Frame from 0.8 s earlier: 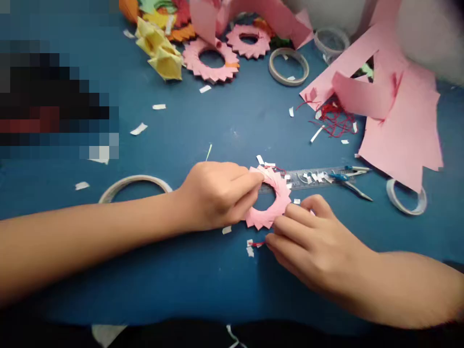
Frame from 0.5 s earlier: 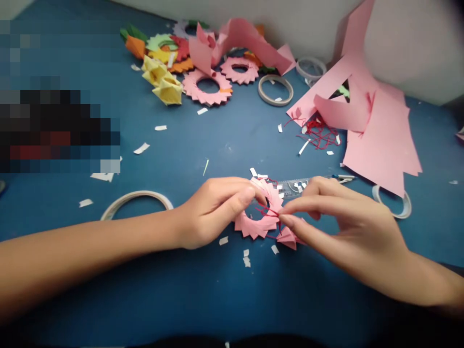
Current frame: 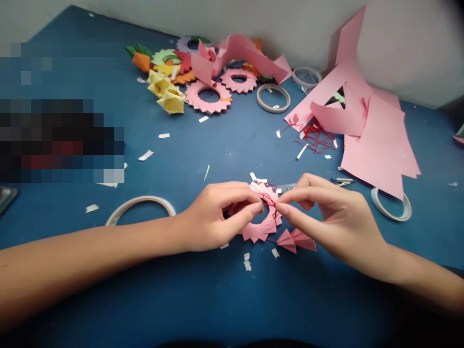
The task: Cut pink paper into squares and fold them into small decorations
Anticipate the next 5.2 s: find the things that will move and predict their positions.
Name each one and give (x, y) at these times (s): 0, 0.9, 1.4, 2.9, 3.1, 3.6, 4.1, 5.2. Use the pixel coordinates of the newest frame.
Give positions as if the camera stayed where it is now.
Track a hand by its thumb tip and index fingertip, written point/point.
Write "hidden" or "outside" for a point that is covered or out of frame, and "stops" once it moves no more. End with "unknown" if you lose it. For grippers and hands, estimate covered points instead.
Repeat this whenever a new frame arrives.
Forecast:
left hand: (258, 205)/(263, 216) (253, 197)/(252, 214) (255, 207)/(251, 222) (262, 207)/(261, 214) (262, 212)/(258, 219) (257, 199)/(260, 208) (257, 198)/(259, 208) (258, 191)/(255, 201)
right hand: (279, 205)/(276, 209) (279, 202)/(277, 202) (278, 204)/(274, 204) (274, 196)/(268, 198) (272, 196)/(265, 199) (276, 193)/(262, 191) (274, 198)/(271, 202) (275, 194)/(278, 202)

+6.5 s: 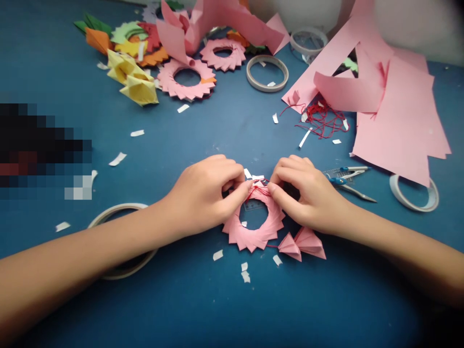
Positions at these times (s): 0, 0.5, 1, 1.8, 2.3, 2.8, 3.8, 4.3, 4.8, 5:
left hand: (249, 183)/(235, 196) (246, 184)/(245, 181) (237, 198)/(253, 191) (239, 209)/(243, 199) (239, 208)/(245, 196) (239, 212)/(245, 198) (236, 204)/(247, 194) (244, 206)/(244, 206) (248, 216)/(250, 207) (251, 225)/(245, 223)
right hand: (270, 186)/(277, 197) (271, 186)/(275, 197) (275, 184)/(271, 185) (269, 190)/(269, 196) (270, 188)/(271, 193) (265, 195)/(268, 202) (265, 202)/(260, 196) (272, 199)/(258, 194) (266, 205)/(260, 203) (266, 207)/(256, 199)

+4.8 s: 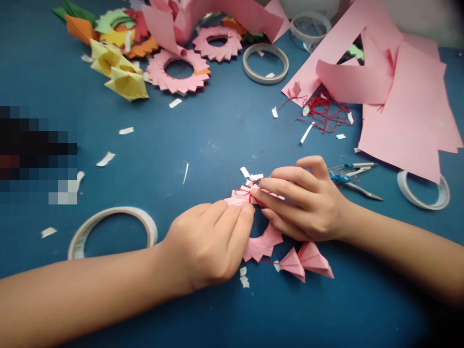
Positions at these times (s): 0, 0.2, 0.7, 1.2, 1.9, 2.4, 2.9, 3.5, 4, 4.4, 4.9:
pink paper wreath with hanging bells: (255, 223) (252, 223) (252, 223) (252, 225) (253, 223) (246, 223) (246, 229) (242, 259) (254, 275) (247, 258) (245, 251)
red string bow: (249, 194) (247, 194) (249, 193) (249, 196) (256, 194) (251, 192) (254, 194) (260, 217) (276, 239) (264, 220) (263, 211)
left hand: (246, 219)/(249, 209) (250, 228)/(243, 226) (242, 216)/(248, 200) (242, 211)/(247, 200) (255, 208)/(232, 202) (251, 195)/(250, 186) (243, 199)/(247, 190) unknown
right hand: (266, 207)/(259, 204) (266, 209)/(255, 200) (274, 202)/(264, 196) (259, 207)/(258, 187) (269, 193)/(271, 191) (293, 194)/(286, 174) (296, 195)/(293, 197) (276, 252)/(242, 247) (274, 274)/(255, 258) (269, 270)/(254, 244) (264, 262)/(257, 250)

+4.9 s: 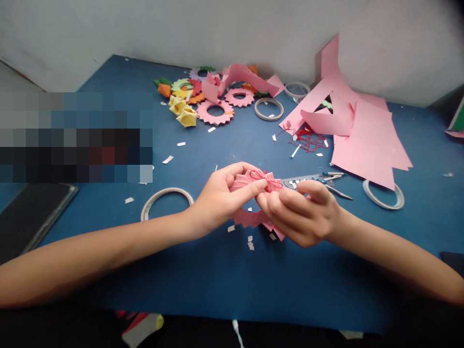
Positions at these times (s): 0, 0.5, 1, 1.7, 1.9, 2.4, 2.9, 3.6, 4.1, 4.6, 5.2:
red string bow: (265, 179) (262, 176) (263, 178) (262, 179) (261, 179) (262, 183) (261, 183) (260, 190) (263, 185) (266, 189) (264, 184)
left hand: (270, 182)/(264, 180) (267, 178)/(261, 178) (266, 181)/(260, 182) (264, 178)/(257, 178) (264, 179)/(257, 180) (260, 184)/(260, 182) (262, 181)/(259, 184) (256, 188)/(262, 186) (258, 186)/(257, 180) (261, 189)/(258, 184) (260, 185)/(251, 179)
right hand: (265, 209)/(261, 202) (271, 196)/(272, 189) (268, 201)/(268, 194) (266, 200)/(273, 194) (272, 195)/(272, 184) (274, 191)/(276, 186) (271, 189)/(276, 184) (270, 189)/(268, 186) (262, 214)/(258, 202) (267, 215)/(264, 203) (267, 211)/(272, 202)

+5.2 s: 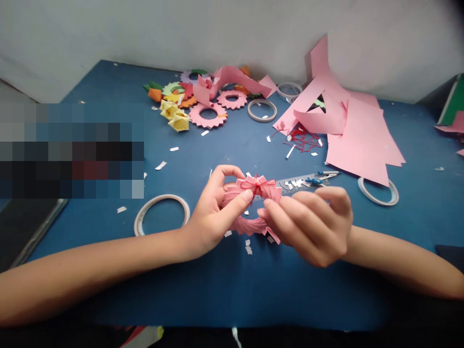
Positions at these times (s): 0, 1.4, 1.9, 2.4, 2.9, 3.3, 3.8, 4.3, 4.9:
pink paper wreath with hanging bells: (252, 205) (247, 205) (248, 209) (252, 202) (256, 207) (249, 196) (248, 196) (248, 192) (249, 196)
left hand: (253, 189)/(244, 183) (262, 190)/(240, 183) (258, 195)/(239, 186) (245, 179)/(242, 183) (243, 185)/(240, 194) (238, 185)/(236, 190) (240, 183)/(235, 193) (236, 177)/(231, 183) (248, 204)/(251, 199)
right hand: (262, 215)/(266, 206) (262, 211)/(261, 203) (264, 194)/(268, 190) (264, 187)/(263, 184) (261, 186)/(261, 190) (261, 184)/(261, 189) (262, 184)/(262, 190) (265, 185)/(260, 183) (265, 181)/(263, 186)

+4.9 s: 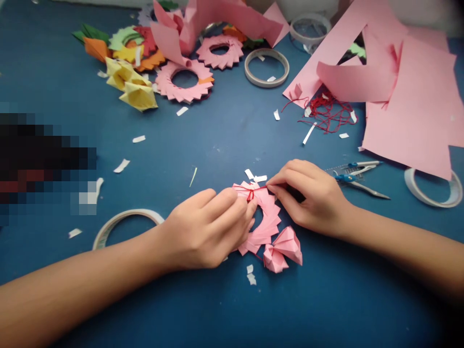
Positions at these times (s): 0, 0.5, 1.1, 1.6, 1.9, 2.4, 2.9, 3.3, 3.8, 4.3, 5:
pink paper wreath with hanging bells: (250, 217) (252, 219) (252, 219) (251, 221) (252, 227) (248, 219) hidden outside outside stops
red string bow: (251, 192) (259, 190) (257, 190) (251, 195) (253, 199) (254, 183) hidden hidden hidden hidden hidden
clear plastic ruler: (338, 173) (338, 173) (338, 173) (338, 173) (338, 173) (338, 173) (338, 173) (301, 180) (275, 150) (270, 153) (254, 102)
large white tape roll: (129, 239) (129, 239) (129, 239) (129, 239) (129, 239) (129, 239) (129, 239) (129, 239) (129, 239) (129, 239) (117, 220)
left hand: (249, 223)/(254, 214) (251, 224)/(250, 212) (251, 226)/(254, 206) (249, 226)/(234, 221) (248, 205)/(234, 192) (260, 206)/(238, 191) (195, 206)/(191, 159) (273, 268)/(296, 240) (240, 196)/(254, 172) (190, 168)/(201, 155) (155, 237)/(160, 179)
right hand: (275, 186)/(271, 192) (271, 185)/(277, 197) (269, 182)/(275, 195) (272, 177)/(282, 194) (281, 176)/(282, 194) (336, 164)/(261, 200) unknown

